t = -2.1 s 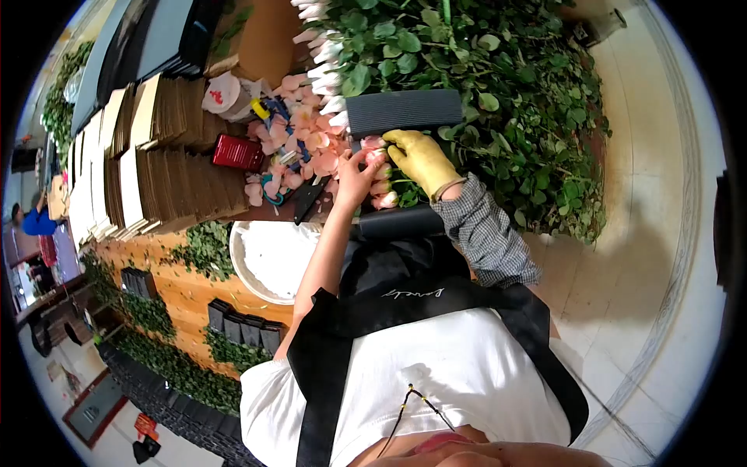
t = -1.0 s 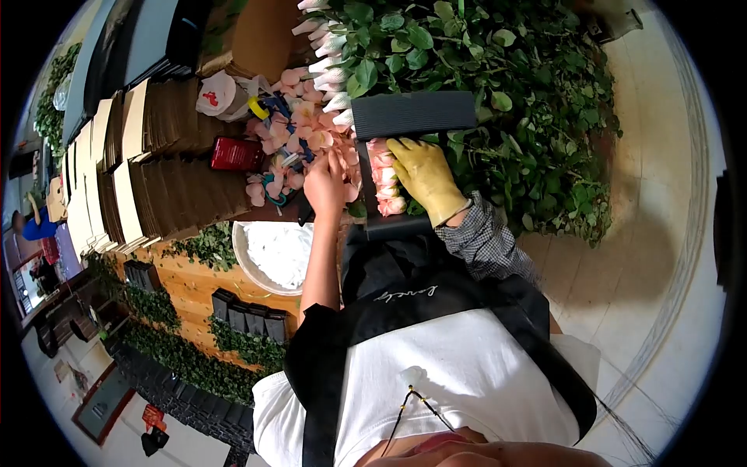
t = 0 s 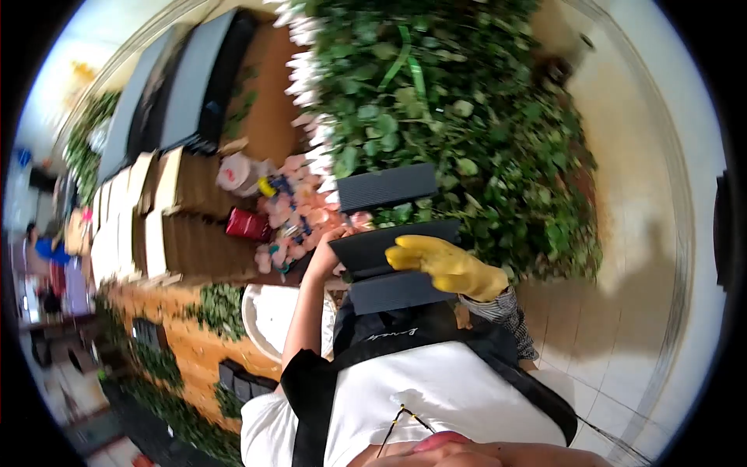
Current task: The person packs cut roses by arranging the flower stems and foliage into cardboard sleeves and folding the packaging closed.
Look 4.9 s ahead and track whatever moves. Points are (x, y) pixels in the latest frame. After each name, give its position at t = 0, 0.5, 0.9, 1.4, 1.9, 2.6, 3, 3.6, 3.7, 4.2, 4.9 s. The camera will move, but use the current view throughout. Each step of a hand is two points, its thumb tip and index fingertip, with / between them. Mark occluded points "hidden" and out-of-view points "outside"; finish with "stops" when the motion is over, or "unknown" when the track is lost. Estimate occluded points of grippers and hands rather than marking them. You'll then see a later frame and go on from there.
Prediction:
black corrugated wrapper: (394, 248) (380, 243) (384, 240) (390, 234) (391, 228) (396, 221) stops
brown cardboard insert: hidden (151, 232) (151, 235) (372, 237) (368, 239) (372, 235) (374, 239) (373, 233) stops
pink rose stem: hidden hidden hidden hidden hidden hidden (297, 231) (379, 265) (380, 265) (378, 261) hidden
pink rose stem: hidden hidden hidden hidden hidden hidden hidden hidden hidden (320, 156) (380, 245)
left hand: (352, 232)/(357, 239) (163, 248)/(138, 243) (161, 249)/(158, 241) (364, 238)/(365, 241) (382, 250)/(365, 243) (397, 274)/(387, 260) (393, 272)/(378, 255) (383, 275)/(385, 263) (383, 276)/(386, 264) (385, 271)/(378, 253) (378, 270)/(376, 258)
right hand: (438, 284)/(400, 239) (380, 244)/(362, 221) (381, 243)/(364, 220) (389, 238)/(385, 233) (383, 247)/(373, 220) (414, 116)/(412, 113) (462, 175)/(447, 165) (479, 254)/(478, 247) (484, 256)/(474, 242) (465, 114)/(450, 111) (506, 251)/(500, 239)

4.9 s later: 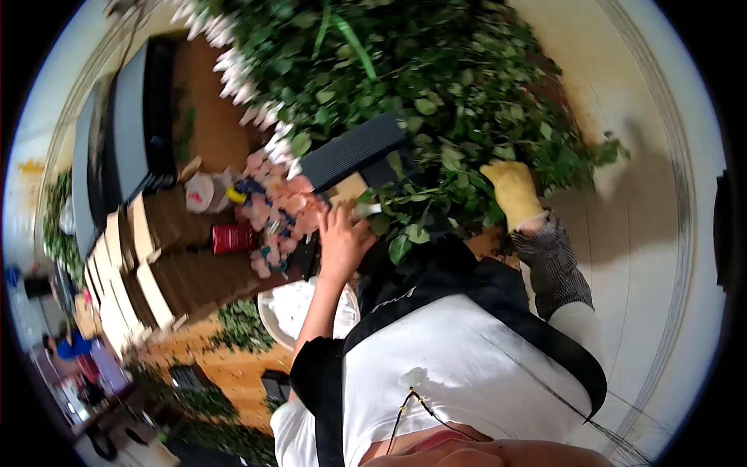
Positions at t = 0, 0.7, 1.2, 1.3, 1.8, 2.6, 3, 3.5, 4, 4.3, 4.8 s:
pink rose stem: hidden hidden hidden hidden hidden hidden (253, 51) (320, 203) hidden hidden hidden
left hand: (371, 237)/(365, 226) (375, 236)/(369, 214) (376, 235)/(367, 207) (376, 235)/(367, 207) (372, 237)/(367, 209) (375, 236)/(364, 205) (374, 229)/(362, 200) (368, 233)/(365, 212) (365, 230)/(360, 209) (365, 230)/(358, 211) (365, 229)/(348, 201)
right hand: (495, 177)/(485, 167) (468, 178)/(459, 159) (472, 172)/(455, 152) (480, 172)/(457, 149) (494, 166)/(482, 141) (359, 64)/(355, 63) (386, 10)/(368, 5) (451, 117)/(447, 116) (456, 175)/(443, 161) (426, 82)/(415, 64) (455, 75)/(435, 75)

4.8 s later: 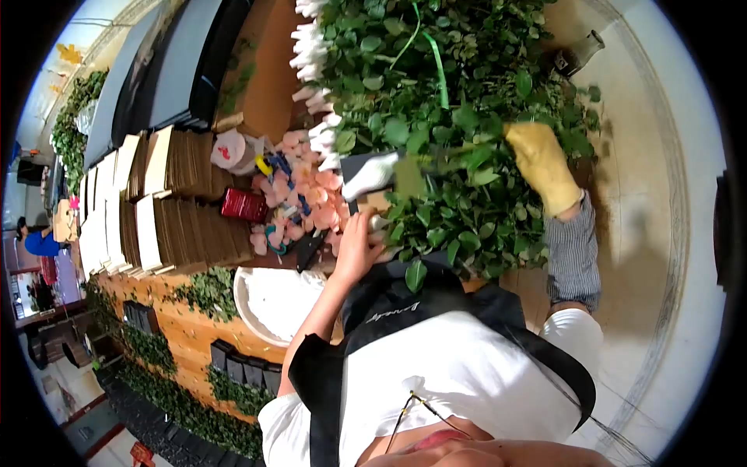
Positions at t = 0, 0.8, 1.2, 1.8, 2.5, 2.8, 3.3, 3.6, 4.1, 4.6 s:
pink rose stem: hidden hidden hidden hidden hidden hidden hidden hidden (332, 84) (369, 196)
rose stem with netted bud: hidden hidden (310, 91) (365, 8) (385, 41) stops
right hand: (517, 139)/(501, 133) (469, 139)/(463, 119) (440, 90)/(427, 84) (500, 29)/(495, 13) (448, 110)/(448, 108) (440, 104)/(442, 97) (442, 74)/(438, 74) (431, 79)/(423, 70) (469, 61)/(463, 56) (493, 207)/(490, 199)

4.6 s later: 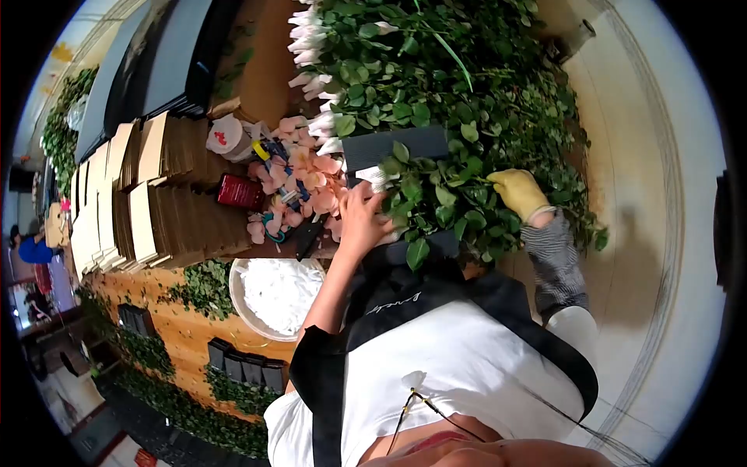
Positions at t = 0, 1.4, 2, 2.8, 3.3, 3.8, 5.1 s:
white mesh bud sleeve: hidden hidden (384, 217) (385, 212) (318, 211) hidden hidden
left hand: (391, 219)/(383, 192) (392, 222)/(382, 195) (389, 236)/(376, 234) (390, 220)/(373, 219) (294, 214)/(303, 212) (368, 199)/(362, 206) (377, 174)/(361, 186)
right hand: (495, 186)/(491, 178) (478, 183)/(483, 162) (415, 230)/(417, 224) (412, 221)/(414, 212) (413, 217)/(411, 213) (407, 198)/(407, 193) (409, 187)/(413, 184)

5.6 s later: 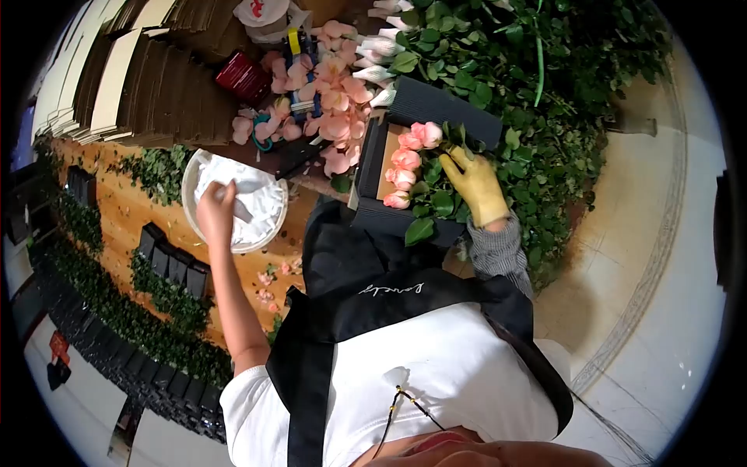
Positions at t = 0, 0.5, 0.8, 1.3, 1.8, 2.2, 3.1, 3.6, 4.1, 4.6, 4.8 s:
pink rose stem: (406, 159) (406, 159) (406, 159) (406, 159) (406, 159) (406, 159) (406, 159) (406, 159) (423, 164) stops
left hand: (234, 181)/(225, 191) (372, 174)/(368, 172) (374, 170)/(372, 164) (394, 199)/(395, 190) (380, 185)/(374, 168) (352, 159)/(347, 162) (351, 162)/(344, 161) (360, 161)/(355, 160) (393, 168)/(390, 146) (418, 178)/(417, 161) (416, 177)/(416, 164)
right hand: (443, 162)/(445, 155) (422, 189)/(431, 186) (415, 185)/(421, 186) (418, 189)/(414, 176) (416, 191)/(412, 177) (416, 191)/(412, 178) (416, 193)/(416, 182) (421, 191)/(421, 177) (425, 174)/(426, 160) (431, 179)/(429, 163) (434, 176)/(434, 157)

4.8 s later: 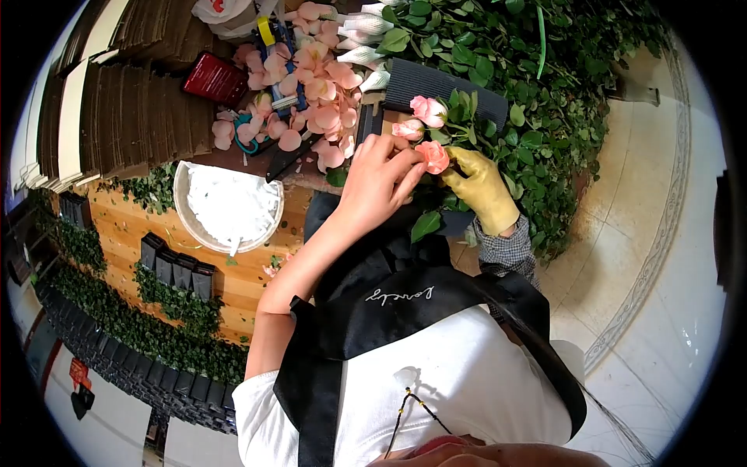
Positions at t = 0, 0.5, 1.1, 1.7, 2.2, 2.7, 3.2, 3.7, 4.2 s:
pink rose stem: (432, 156) (433, 159) (432, 159) (426, 157) (418, 159) (404, 150) stops
left hand: (421, 173)/(420, 159) (424, 173)/(423, 164) (418, 170)/(416, 160) (413, 163)/(411, 150) (369, 132)/(363, 131) (374, 157)/(371, 148) (377, 162)/(380, 152) (397, 163)/(396, 156) (360, 142)/(345, 148)
right hand: (439, 167)/(438, 146) (437, 171)/(437, 151) (439, 171)/(434, 151) (443, 168)/(438, 151) (437, 170)/(437, 153) (420, 184)/(425, 149) (416, 198)/(427, 157) stops

